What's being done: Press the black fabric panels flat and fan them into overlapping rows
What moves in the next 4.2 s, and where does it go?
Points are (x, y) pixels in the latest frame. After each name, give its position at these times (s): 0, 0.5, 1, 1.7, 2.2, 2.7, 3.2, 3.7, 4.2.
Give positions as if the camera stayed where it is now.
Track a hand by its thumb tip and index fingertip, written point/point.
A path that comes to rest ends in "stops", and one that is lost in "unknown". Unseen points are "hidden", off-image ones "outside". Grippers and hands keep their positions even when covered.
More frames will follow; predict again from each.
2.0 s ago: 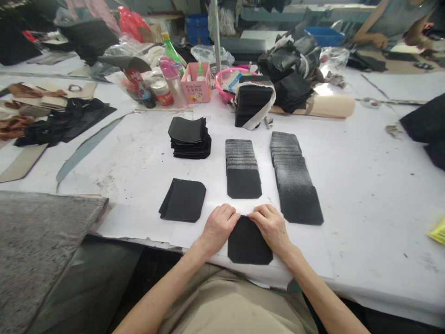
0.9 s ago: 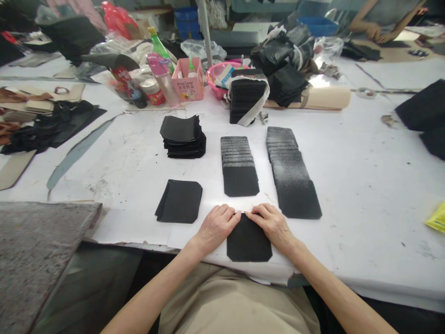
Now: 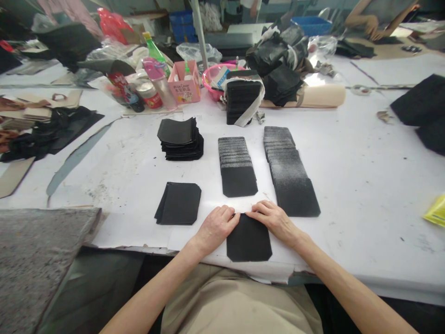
left hand: (234, 221)/(239, 216) (232, 221)/(236, 218) (231, 220)/(235, 218) (231, 221)/(237, 216) (229, 223)/(235, 217) (228, 223)/(234, 218) (232, 224)/(245, 214) (238, 222)/(251, 213) (237, 223)/(250, 214)
right hand: (255, 218)/(247, 215) (257, 217)/(250, 215) (257, 217)/(249, 215) (258, 218)/(249, 216) (261, 218)/(252, 216) (268, 217)/(258, 215) (270, 219)/(259, 215) (267, 220)/(256, 213) (273, 221)/(263, 213)

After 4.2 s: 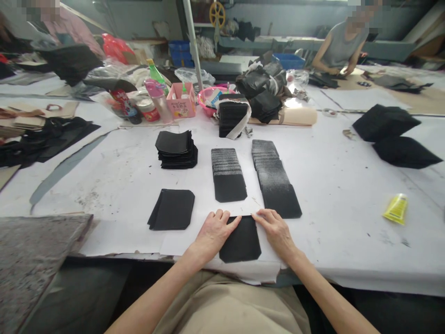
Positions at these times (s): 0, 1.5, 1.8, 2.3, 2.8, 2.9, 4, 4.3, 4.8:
black fabric panel: (241, 239) (237, 241) (233, 244) (215, 233) (178, 210) (178, 209) (174, 209) stops
black fabric panel: (230, 186) (230, 186) (230, 186) (230, 186) (230, 186) (230, 186) (230, 185) (237, 203) (236, 236)
left hand: (227, 226)/(240, 217) (210, 228)/(218, 221) (229, 226)/(227, 226) (200, 220)/(203, 224) (154, 211)/(155, 203) (155, 209)/(156, 201) (220, 203)/(225, 194) (218, 203)/(226, 192) (219, 218)/(220, 222)
right hand: (261, 222)/(251, 215) (243, 217)/(244, 220) (237, 222)/(237, 226) (244, 208)/(246, 207) (233, 206)/(233, 201) (229, 202)/(228, 196) (236, 196)/(235, 198) (242, 219)/(239, 221) (237, 249)/(237, 253)

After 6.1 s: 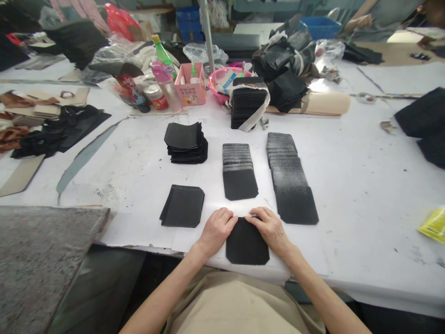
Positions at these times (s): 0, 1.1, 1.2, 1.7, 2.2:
right hand: (252, 222)/(245, 219) (254, 223)/(247, 220) (256, 223)/(249, 220) (259, 223)/(252, 220) (265, 223)/(257, 220)

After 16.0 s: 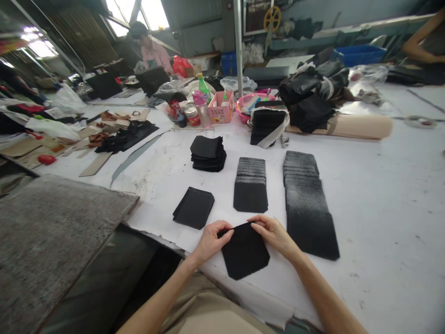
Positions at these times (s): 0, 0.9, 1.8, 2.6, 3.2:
black fabric panel: (245, 250) (239, 253) (238, 253) (208, 220) (198, 208)
left hand: (233, 231)/(234, 234) (239, 240)/(245, 236) (235, 245)/(245, 238) (201, 206)/(204, 207) (181, 201)/(184, 196)
right hand: (251, 226)/(248, 223) (250, 237)/(253, 233) (252, 233)/(255, 231) (255, 222)/(256, 220) (253, 210)/(246, 207)

